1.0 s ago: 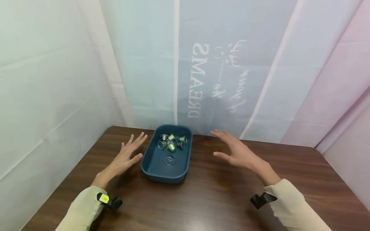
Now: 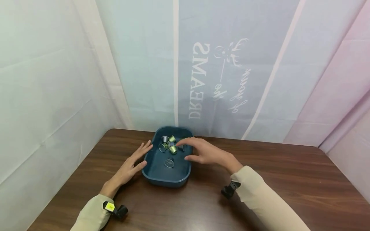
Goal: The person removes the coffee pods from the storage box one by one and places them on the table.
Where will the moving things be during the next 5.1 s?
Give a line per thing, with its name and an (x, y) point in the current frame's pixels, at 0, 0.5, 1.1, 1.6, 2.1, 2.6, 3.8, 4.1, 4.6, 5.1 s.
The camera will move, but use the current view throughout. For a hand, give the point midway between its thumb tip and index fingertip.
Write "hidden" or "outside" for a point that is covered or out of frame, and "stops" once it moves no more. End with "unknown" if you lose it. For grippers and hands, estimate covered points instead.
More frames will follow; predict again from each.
dark blue coffee pod: (169, 162) (169, 162) (169, 162) (167, 163) (167, 163) (166, 163) (181, 143) (189, 137) (203, 137) (203, 140)
right hand: (182, 154) (173, 161) (172, 164) (168, 168) (167, 168) (166, 167) (183, 146) (191, 139) (205, 138) (205, 142)

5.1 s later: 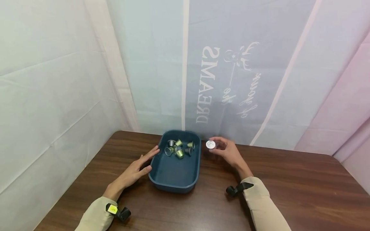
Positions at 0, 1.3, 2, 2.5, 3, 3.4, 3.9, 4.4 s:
right hand: (212, 146) (212, 148) (212, 148) (213, 148) (222, 142) (219, 137) (203, 142) (189, 144)

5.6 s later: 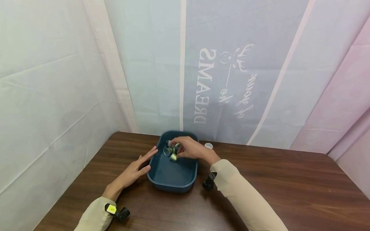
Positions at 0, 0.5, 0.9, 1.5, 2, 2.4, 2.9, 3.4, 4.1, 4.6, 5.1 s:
green coffee pod: (173, 157) (172, 161) (171, 164) (170, 166) (170, 166) (169, 166) (170, 162) (173, 157) (190, 142) (202, 141) (213, 139)
right hand: (174, 152) (170, 158) (171, 163) (171, 168) (170, 168) (170, 168) (172, 164) (174, 158) (193, 145) (205, 143) (216, 142)

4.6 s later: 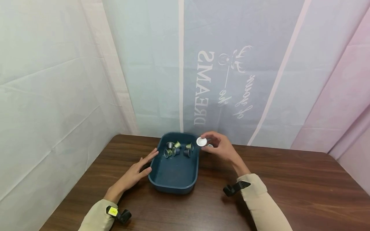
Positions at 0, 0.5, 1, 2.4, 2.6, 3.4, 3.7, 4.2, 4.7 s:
green coffee pod: (202, 142) (213, 140) (220, 144) (219, 149) stops
right hand: (205, 144) (216, 143) (222, 147) (222, 153) (223, 152) (223, 152) (225, 149) (226, 143) (216, 143)

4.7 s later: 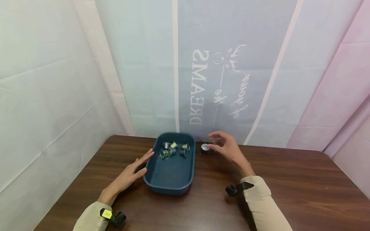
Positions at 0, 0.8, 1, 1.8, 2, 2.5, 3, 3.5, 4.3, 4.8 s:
green coffee pod: (164, 153) (164, 153) (164, 153) (164, 153) (164, 153) (164, 153) (164, 153) (164, 155) (165, 161) (165, 165)
right hand: (211, 143) (193, 146) (186, 146) (172, 151) (169, 153) (166, 154) (164, 156) (165, 157) (165, 160) (164, 165)

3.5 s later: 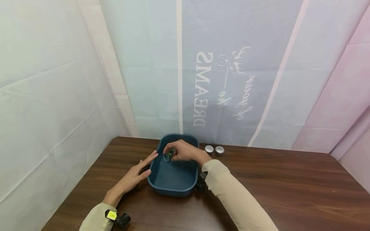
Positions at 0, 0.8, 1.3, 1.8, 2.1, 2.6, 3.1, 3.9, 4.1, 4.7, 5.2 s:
green coffee pod: (168, 157) (169, 162) (169, 166) (169, 167) (168, 167) (168, 162) (176, 152) (199, 143) (205, 141) (220, 137) (229, 137)
right hand: (169, 158) (169, 162) (168, 166) (169, 169) (169, 169) (170, 163) (178, 153) (201, 144) (207, 142) (223, 137) (232, 138)

